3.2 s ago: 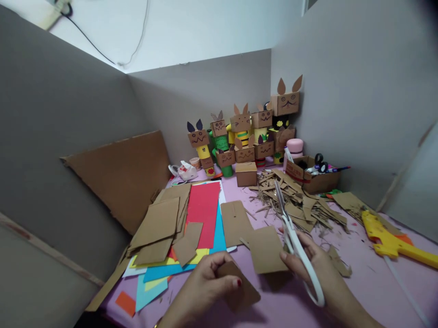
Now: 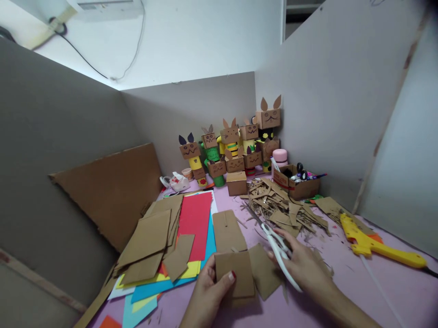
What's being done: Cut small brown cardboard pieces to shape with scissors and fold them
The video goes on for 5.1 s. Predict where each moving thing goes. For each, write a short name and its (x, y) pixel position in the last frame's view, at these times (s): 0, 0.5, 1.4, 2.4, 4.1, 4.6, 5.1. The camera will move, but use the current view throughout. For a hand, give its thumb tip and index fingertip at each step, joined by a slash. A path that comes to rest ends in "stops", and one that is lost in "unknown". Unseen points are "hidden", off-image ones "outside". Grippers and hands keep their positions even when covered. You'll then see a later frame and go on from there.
white-handled scissors: (272, 241) (282, 239) stops
stack of small brown cardboard squares: (235, 276) (236, 276) (245, 267) (233, 261) (241, 304) (245, 308) (246, 312)
single brown cardboard square: (266, 271) (266, 271) (266, 271) (266, 271) (267, 275) (275, 260) (265, 295)
left hand: (238, 272)/(233, 257) (225, 262)/(228, 251) (220, 278)/(235, 271) (219, 256)/(210, 249) (233, 299)/(231, 291) (236, 301)/(235, 296) (239, 307)/(238, 298)
right hand: (271, 251)/(271, 233) (268, 258)/(264, 248) (259, 258)/(258, 268) (259, 257)/(261, 265) (271, 289)/(261, 248) (273, 248)/(265, 252) (261, 270)/(253, 272)

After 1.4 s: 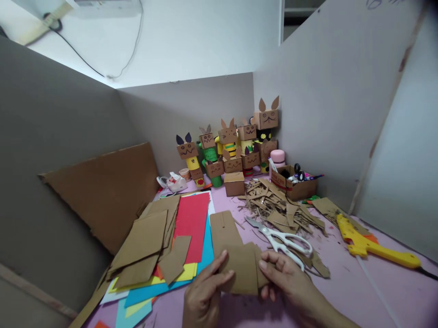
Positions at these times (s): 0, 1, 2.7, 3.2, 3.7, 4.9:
stack of small brown cardboard squares: (242, 270) (230, 263) (238, 307) (242, 311) stops
single brown cardboard square: (251, 262) (251, 262) (258, 272) (264, 255) (253, 286) hidden
left hand: (217, 281)/(232, 274) (216, 258)/(207, 250) (230, 302)/(228, 294) (233, 304)/(232, 299) (236, 310)/(235, 301) (226, 303)/(230, 292)
right hand: (257, 260)/(256, 270) (257, 259)/(258, 267) (268, 291)/(259, 250) (271, 250)/(263, 253) (259, 273)/(250, 274) (262, 323)/(252, 312)

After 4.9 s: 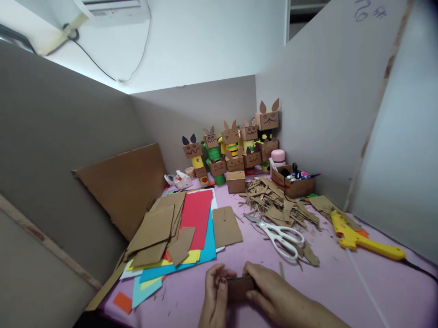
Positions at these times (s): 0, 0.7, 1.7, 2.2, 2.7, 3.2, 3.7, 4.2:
left hand: (223, 278)/(228, 272) (234, 289)/(232, 286) (231, 284)/(231, 286) (245, 295)/(210, 262) (244, 296)/(215, 263) (252, 304)/(220, 261) (236, 291)/(214, 263) (228, 286)/(222, 278)
right hand: (254, 297)/(246, 289) (250, 300)/(245, 300) (245, 284)/(243, 297) (244, 289)/(240, 297) (239, 302)/(235, 305) (239, 327)/(234, 306) (246, 292)/(237, 297) (265, 281)/(247, 261)

